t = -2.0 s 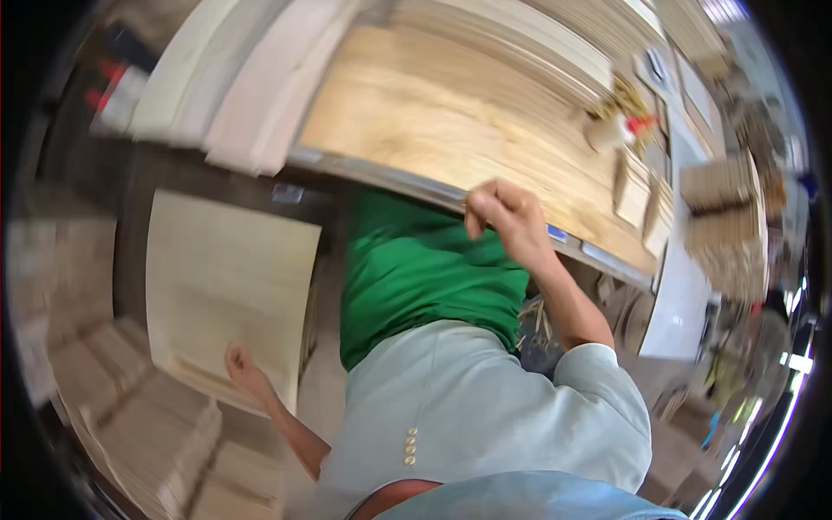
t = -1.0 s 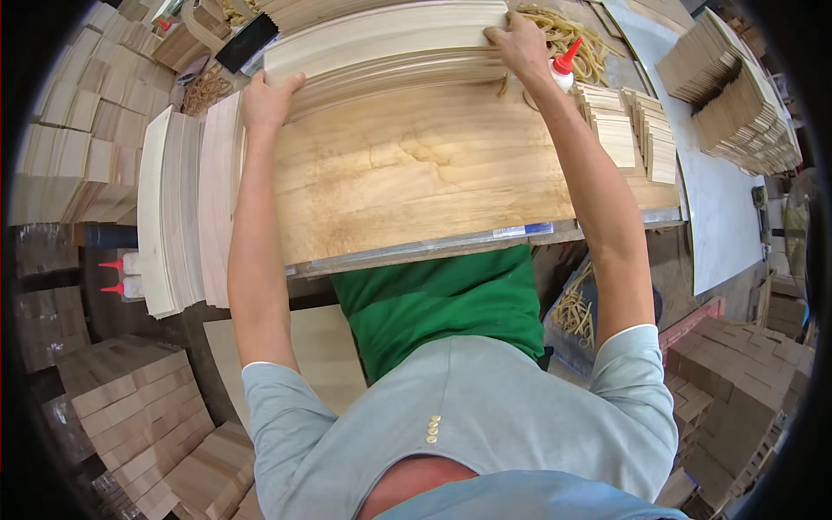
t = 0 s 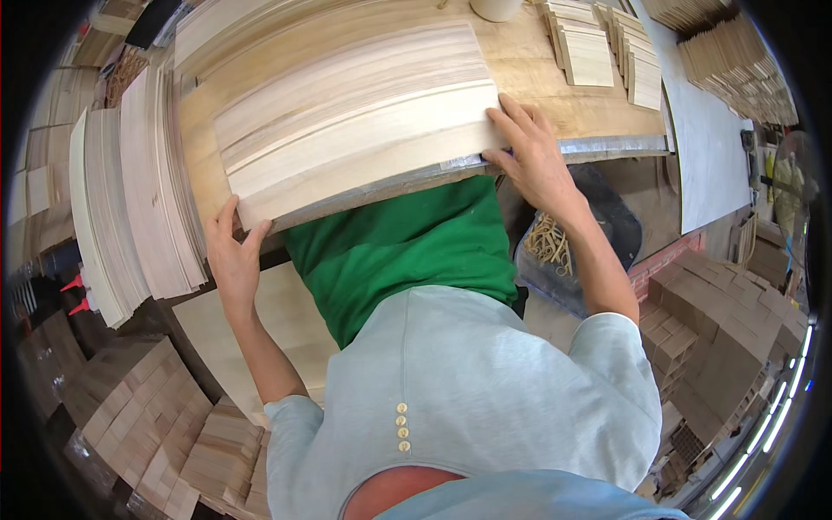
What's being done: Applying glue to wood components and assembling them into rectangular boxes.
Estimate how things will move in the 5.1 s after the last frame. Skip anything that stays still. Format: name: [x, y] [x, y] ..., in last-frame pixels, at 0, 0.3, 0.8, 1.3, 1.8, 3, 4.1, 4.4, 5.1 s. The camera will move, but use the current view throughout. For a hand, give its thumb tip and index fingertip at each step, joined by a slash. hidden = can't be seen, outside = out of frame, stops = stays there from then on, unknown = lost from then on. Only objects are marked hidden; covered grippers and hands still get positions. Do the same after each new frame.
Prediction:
white glue bottle with red nozzle: [497, 6] [497, 6] [497, 6] outside [471, 15] [233, 40] [222, 63] [233, 53] outside
left hand: [265, 224]/[235, 197] [272, 214]/[230, 160] [270, 208]/[226, 155] [273, 159]/[264, 142] [396, 138]/[369, 99] [314, 198]/[275, 125] unknown
right hand: [492, 154]/[495, 109] [491, 146]/[497, 99] [592, 72]/[620, 56] [484, 9]/outside [472, 54]/[482, 4] [245, 34]/[252, 3] [222, 51]/[230, 20] [232, 46]/[239, 11] outside

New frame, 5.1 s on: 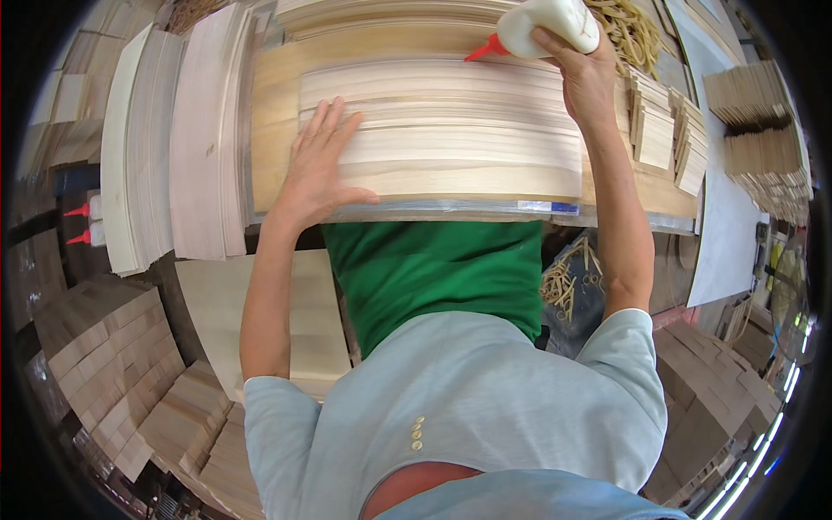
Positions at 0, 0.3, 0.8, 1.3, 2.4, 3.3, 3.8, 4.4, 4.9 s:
white glue bottle with red nozzle: [541, 29] [614, 55] [656, 88] [372, 75] [547, 92] [668, 135] [638, 102] [645, 126] [650, 152]
left hand: [371, 201]/[358, 114] [362, 200]/[353, 113] [336, 181]/[320, 91] [320, 177]/[304, 91] [317, 177]/[305, 93] [377, 178]/[386, 88] unknown
right hand: [536, 30]/[551, 5] [617, 58]/[629, 37] [666, 93]/[665, 71] [363, 81]/[380, 41] [547, 107]/[565, 64] [674, 139]/[675, 119] [647, 99]/[651, 89] [653, 122]/[658, 110] [654, 156]/[659, 142]

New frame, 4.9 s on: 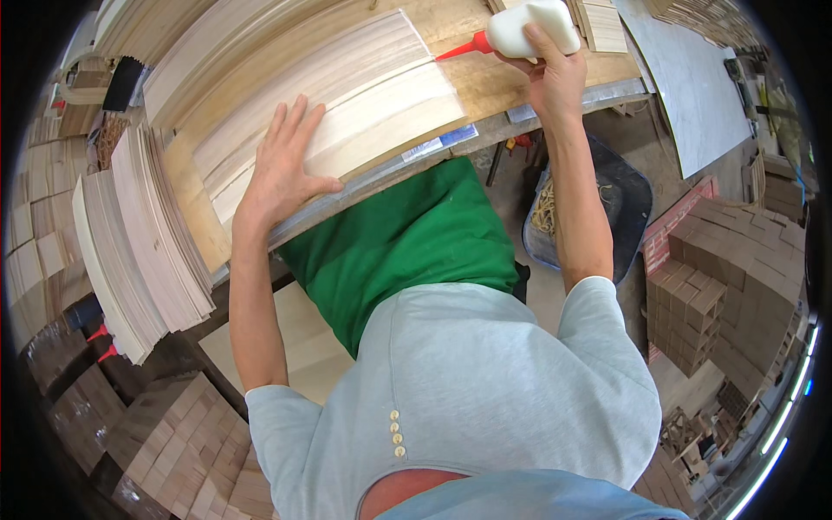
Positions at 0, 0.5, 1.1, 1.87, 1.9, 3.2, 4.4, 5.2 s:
white glue bottle with red nozzle: [526, 30] [552, 71] [506, 22] [188, 188] [188, 188] [161, 129] outside outside
thin pinkish plywood panel: [140, 234] [140, 234] [140, 234] [140, 234] [140, 234] [140, 234] [135, 247] [122, 189]
left hand: [330, 190]/[319, 106] [328, 190]/[319, 106] [364, 169]/[340, 99] [364, 160]/[336, 100] [363, 160]/[337, 101] [371, 160]/[346, 99] [180, 191]/[145, 191] [148, 241]/[120, 226]
right hand: [530, 29]/[532, 14] [556, 70]/[559, 53] [508, 21]/outside [195, 192]/[179, 170] [194, 191]/[179, 170] [161, 130]/[146, 111] outside [427, 8]/outside

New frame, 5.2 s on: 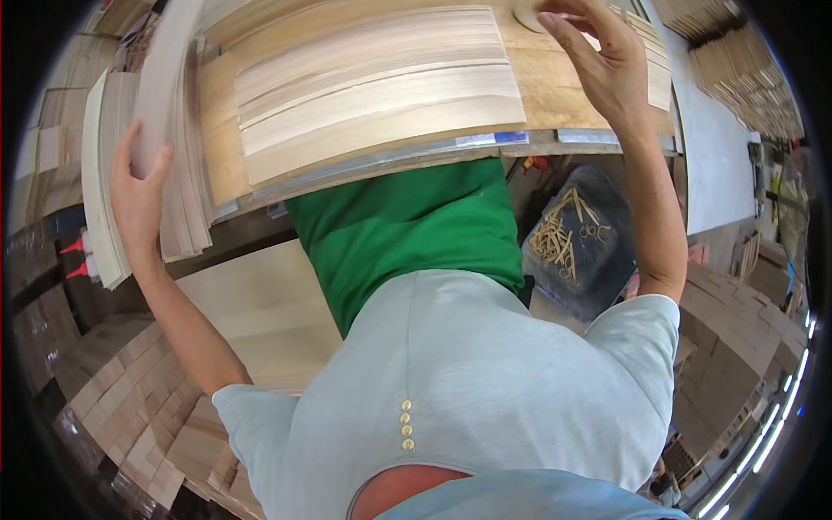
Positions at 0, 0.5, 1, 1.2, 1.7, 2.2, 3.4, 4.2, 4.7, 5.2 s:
thin pinkish plywood panel: [162, 78] [396, 63] [381, 67] [381, 64] [390, 69] [389, 68] [387, 65] [393, 63] [390, 67] [375, 70]
small square wooden end piece: [604, 59] [604, 59] [604, 59] [604, 59] [605, 58] [583, 70] [528, 80] stops
small square wooden end piece: hidden hidden hidden hidden hidden hidden [603, 46] [603, 46] [591, 44] [644, 45]
left hand: [166, 147]/[139, 124] [287, 98]/[290, 81] [268, 102]/[269, 90] [267, 95]/[272, 78] [329, 84]/[321, 77] [329, 82]/[322, 73] [329, 90]/[330, 56] [322, 79]/[332, 57] [329, 92]/[320, 38] [360, 127]/[347, 70]
right hand: [543, 20]/outside [518, 60]/[513, 48] [505, 50]/[504, 42] [522, 50]/[520, 36] [603, 58]/[637, 50] [595, 84]/[604, 70] [603, 47]/[630, 27] [520, 114]/[528, 104] [576, 57]/[619, 36] [626, 58]/[656, 53]

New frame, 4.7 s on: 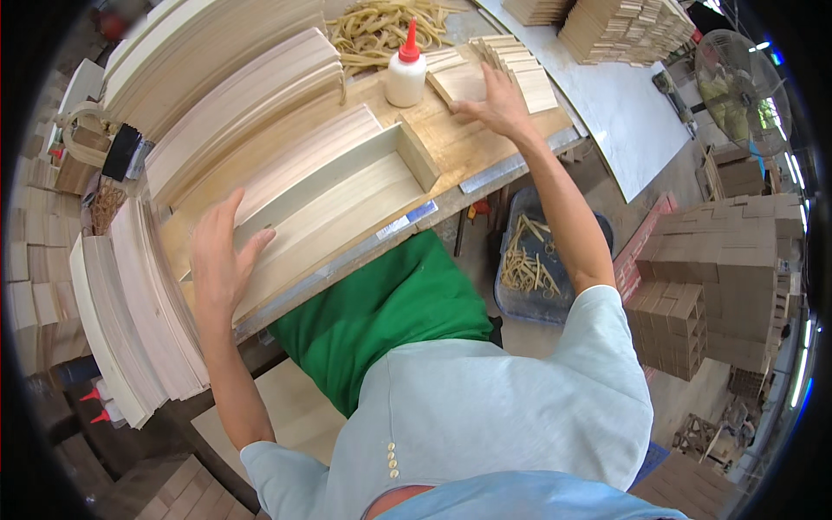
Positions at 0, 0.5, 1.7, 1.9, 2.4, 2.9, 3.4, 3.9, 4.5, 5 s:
long wooden side board: [293, 159] [293, 159] [293, 159] [293, 159] [293, 159] [290, 166] [176, 198] [246, 169] [303, 195] [319, 200]
small square wooden end piece: [462, 86] [497, 64] [200, 298] [202, 300] [208, 302] [208, 302] [208, 302] [208, 302] hidden hidden
left hand: [262, 234]/[239, 191] [291, 259]/[262, 220] [211, 309]/[203, 303] [215, 308]/[205, 300] [187, 269]/[157, 243] [257, 201]/[240, 173] [93, 175]/[106, 151] [325, 300]/[295, 259] [250, 300]/[226, 218] [262, 299]/[243, 218]
right hand: [455, 105]/[485, 62] [486, 87]/[516, 61] [425, 135]/[422, 107] [423, 136]/[419, 107] [465, 115]/[459, 104] [459, 127]/[452, 123] [415, 143]/[408, 85] [399, 196]/[324, 117] [448, 165]/[411, 70] [452, 190]/[408, 105]

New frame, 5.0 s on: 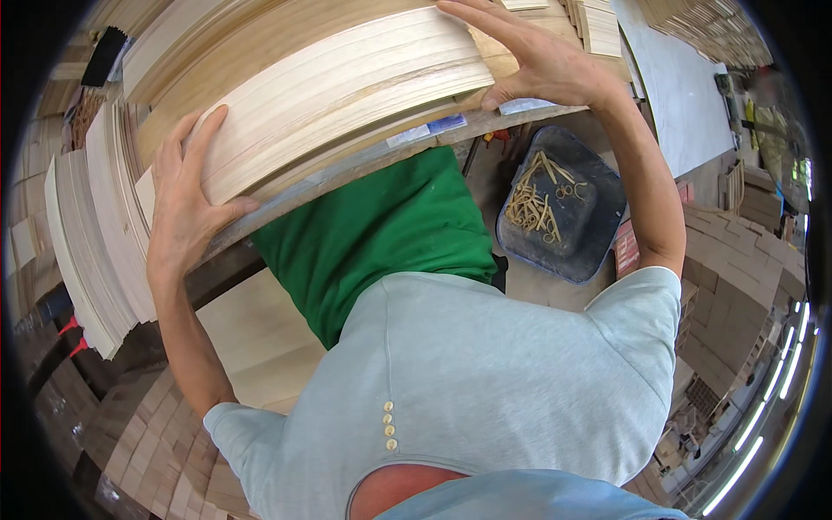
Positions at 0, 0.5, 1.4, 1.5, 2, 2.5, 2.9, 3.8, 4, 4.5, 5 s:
long wooden side board: [345, 147] [345, 147] [345, 147] [345, 147] [328, 152] [311, 101] [295, 47] [293, 50] [292, 48] [302, 51] [302, 51]
long wooden side board: [318, 94] [292, 108] [283, 112] [278, 115] [299, 103] [320, 139] [327, 127] [335, 123] [341, 117] [339, 136] [339, 136]
small square wooden end piece: hidden hidden [500, 80] [501, 80] [496, 61] [490, 42] [485, 26] [478, 33] [477, 33] [485, 51] [485, 51]
left hand: [236, 210]/[220, 113] [250, 199]/[226, 106] [196, 248]/[151, 177] [203, 245]/[150, 191] [143, 214]/[172, 196] [162, 244]/[188, 218] [202, 222]/[151, 153] [177, 184]/[150, 151] [186, 200]/[146, 156] [146, 266]/[126, 225] [160, 280]/[142, 256]
right hand: [489, 108]/outside [482, 96]/[444, 5] [484, 112]/[448, 1] [491, 54]/outside [464, 18]/[448, 29] [491, 55]/[466, 64] [495, 80]/outside [500, 14]/outside outside outside outside

